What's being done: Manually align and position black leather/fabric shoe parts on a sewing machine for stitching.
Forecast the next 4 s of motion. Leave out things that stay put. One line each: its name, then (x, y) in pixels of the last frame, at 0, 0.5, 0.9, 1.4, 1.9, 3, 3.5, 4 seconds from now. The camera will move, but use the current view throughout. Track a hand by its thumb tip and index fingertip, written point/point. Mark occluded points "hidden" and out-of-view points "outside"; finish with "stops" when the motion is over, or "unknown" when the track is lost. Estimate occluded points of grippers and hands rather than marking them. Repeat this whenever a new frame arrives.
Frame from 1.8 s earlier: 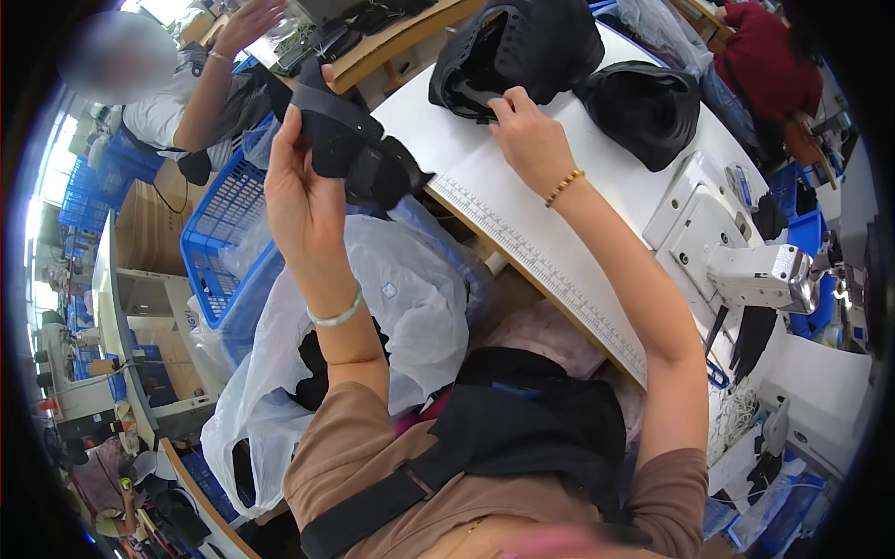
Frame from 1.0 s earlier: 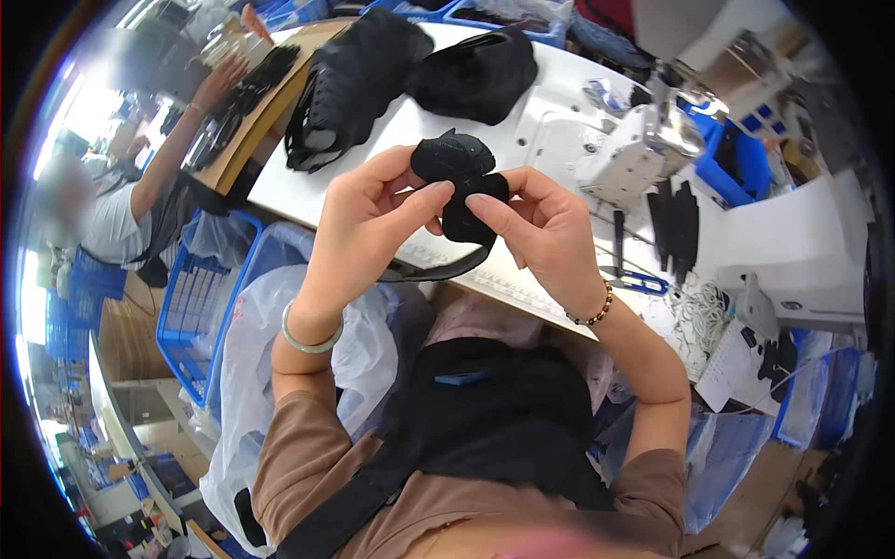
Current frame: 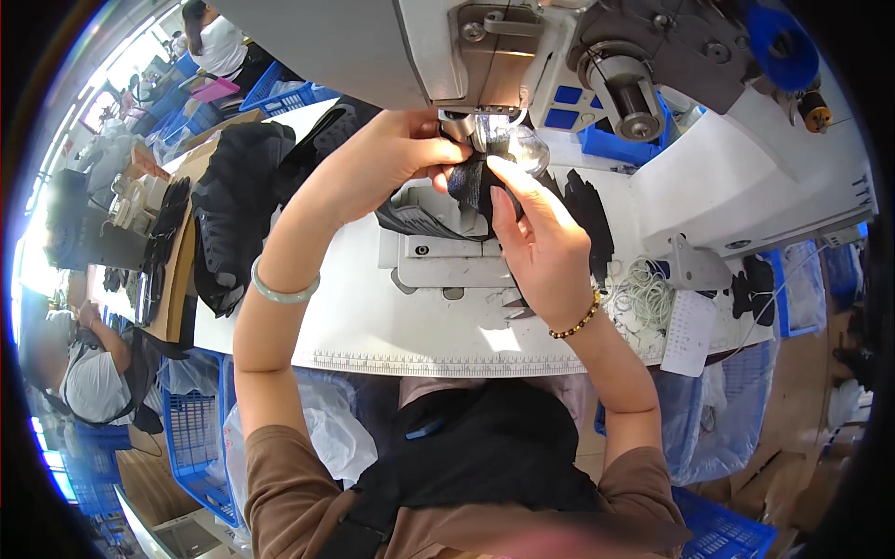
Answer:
black shoe upper: (454, 196) (460, 204) (458, 203) (459, 208) (460, 205) (464, 205) (431, 222) (314, 263)
left hand: (467, 150)/(474, 149) (469, 146)/(473, 142) (466, 147)/(466, 144) (462, 150)/(464, 147) (463, 149)/(466, 142) (459, 142)/(459, 139) (423, 193)/(429, 162) (331, 323)/(343, 314)
right hand: (496, 199)/(500, 162) (500, 209)/(502, 169) (500, 208)/(499, 169) (497, 209)/(500, 169) (497, 210)/(504, 166) (503, 209)/(523, 187) (488, 218)/(474, 179) (323, 262)/(331, 246)

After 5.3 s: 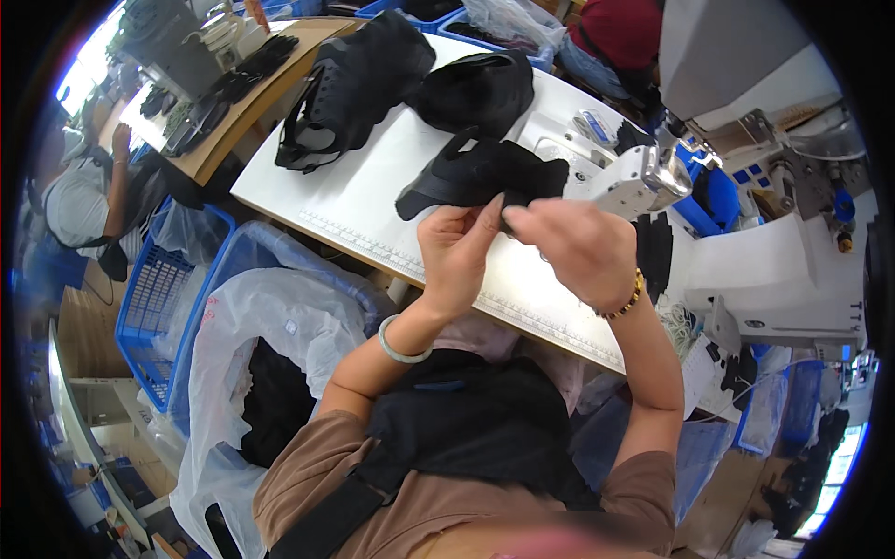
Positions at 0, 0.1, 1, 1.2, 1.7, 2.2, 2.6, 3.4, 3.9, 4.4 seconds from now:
black shoe upper: (478, 175) (476, 184) (449, 215) (444, 209) (404, 207) (329, 99) (344, 81) stops
black shoe upper: (475, 91) (475, 91) (475, 91) (475, 91) (475, 91) (475, 91) (475, 91) (487, 38) (517, 189) (611, 189)
left hand: (494, 202)/(506, 200) (497, 210)/(508, 201) (456, 249)/(474, 259) (446, 247)/(469, 254) (331, 178)/(349, 165) (276, 100)/(282, 100) (359, 34)/(357, 34) (482, 57)/(470, 58) (562, 211)/(546, 221) (639, 133)/(632, 144)
right hand: (531, 241)/(506, 222) (525, 221)/(558, 143) (485, 249)/(478, 244) (486, 243)/(477, 243) (416, 309)/(396, 287) (318, 187)/(318, 174) (473, 234)/(462, 218) (531, 256)/(522, 243) (550, 245)/(540, 248) (643, 200)/(632, 208)

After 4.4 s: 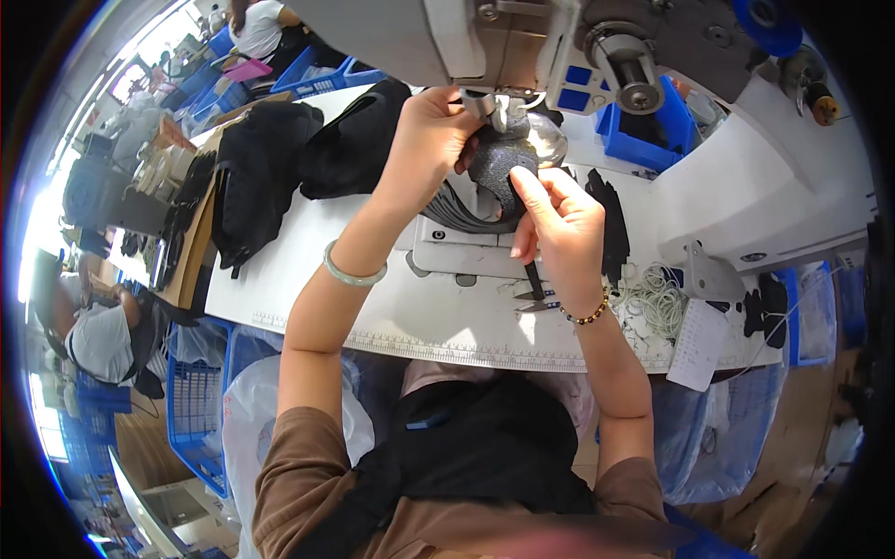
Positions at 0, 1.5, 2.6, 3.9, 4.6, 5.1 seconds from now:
black shoe upper: (487, 182) (468, 180) (468, 180) (483, 191) stops
short black webbing strip: (533, 277) (543, 285) (526, 264) (500, 149) stops
left hand: (485, 104)/(484, 121) (536, 290)/(545, 273) (504, 261)/(506, 262) (474, 145)/(477, 155) (481, 147)/(471, 156) (485, 145)/(478, 154)
right hand: (516, 180)/(512, 195) (550, 287)/(554, 282) (527, 286)/(530, 249) (519, 195)/(521, 158) (513, 202)/(513, 163) (520, 197)/(513, 160)

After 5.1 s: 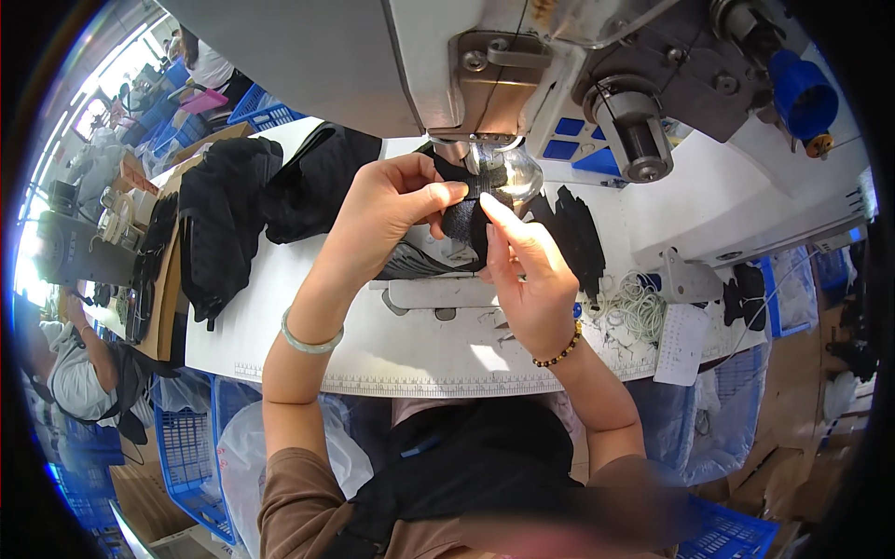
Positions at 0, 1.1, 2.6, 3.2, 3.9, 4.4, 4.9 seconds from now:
black shoe upper: (450, 235) (444, 238) (367, 293) (325, 296) (326, 297) (275, 324) (219, 223)
short black webbing strip: (477, 187) hidden hidden hidden (320, 361) (285, 412) (209, 319)
left hand: (455, 187)/(448, 196) (449, 164)/(456, 173) (358, 285)/(348, 274) (344, 323)/(353, 311) (345, 327)/(356, 308) (213, 340)/(215, 316) (177, 257)/(180, 255)
right hand: (494, 236)/(485, 202) (490, 223)/(502, 187) (386, 283)/(369, 254) (338, 310)/(326, 285) (369, 322)/(349, 281) (355, 410)/(323, 402) (235, 315)/(223, 304)

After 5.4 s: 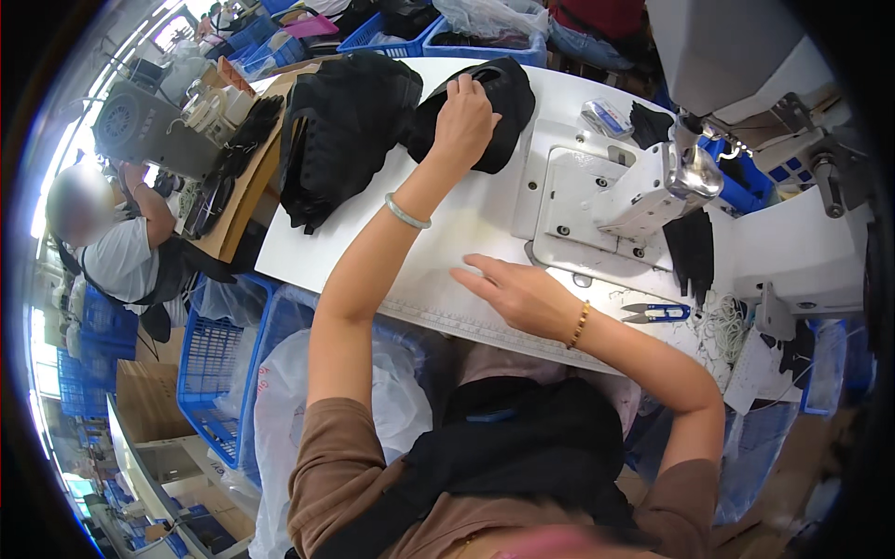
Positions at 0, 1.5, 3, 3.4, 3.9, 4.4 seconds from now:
black shoe upper: (482, 112) (653, 194) (637, 193) stops
short black webbing strip: hidden hidden (685, 299) (675, 297) (669, 287) (672, 276)
left hand: (499, 116)/(476, 90) (643, 125)/(649, 123) (674, 305)/(692, 290) (667, 294)/(677, 280) (653, 280)/(656, 281) (656, 269)/(653, 269)
right hand: (492, 294)/(466, 272) (669, 208)/(657, 210) (694, 302)/(694, 297) (684, 295)/(688, 290) (679, 298)/(683, 271) (671, 293)/(680, 265)

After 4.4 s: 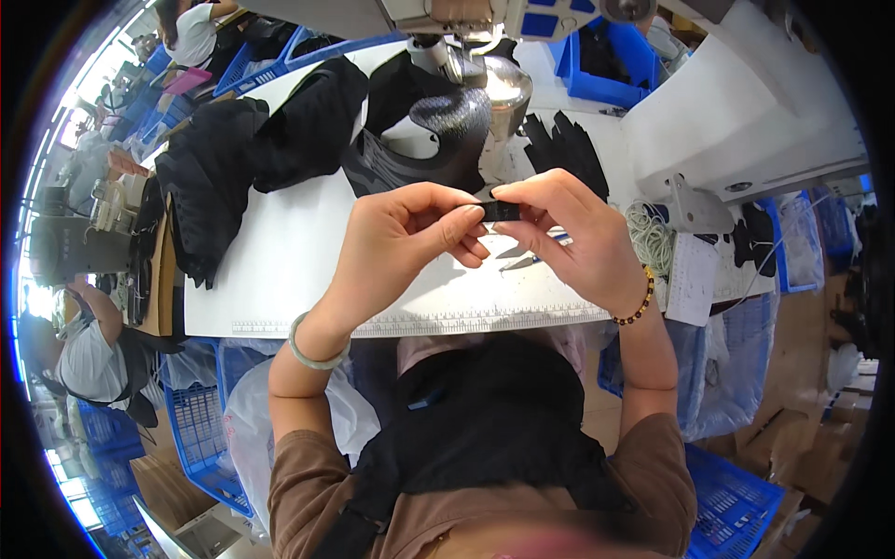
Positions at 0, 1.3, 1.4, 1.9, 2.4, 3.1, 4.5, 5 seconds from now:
black shoe upper: (427, 133) (441, 138) (440, 137) (436, 143) (433, 147) (431, 158) (324, 213) (298, 245)
short black webbing strip: (499, 211) (462, 98) (461, 99) (465, 93) (465, 90) hidden (326, 197) (340, 224)
left hand: (471, 212)/(478, 212) (441, 103)/(435, 116) (439, 104)/(430, 118) (446, 91)/(443, 108) (441, 90)/(450, 97) (436, 70)/(449, 80) (221, 304)/(247, 318) (345, 245)/(358, 234)
right hand: (507, 230)/(502, 196) (491, 145)/(479, 116) (489, 144)/(475, 115) (495, 140)/(479, 106) (492, 146)/(474, 108) (484, 134)/(516, 126) (352, 198)/(360, 179) (341, 235)/(320, 205)

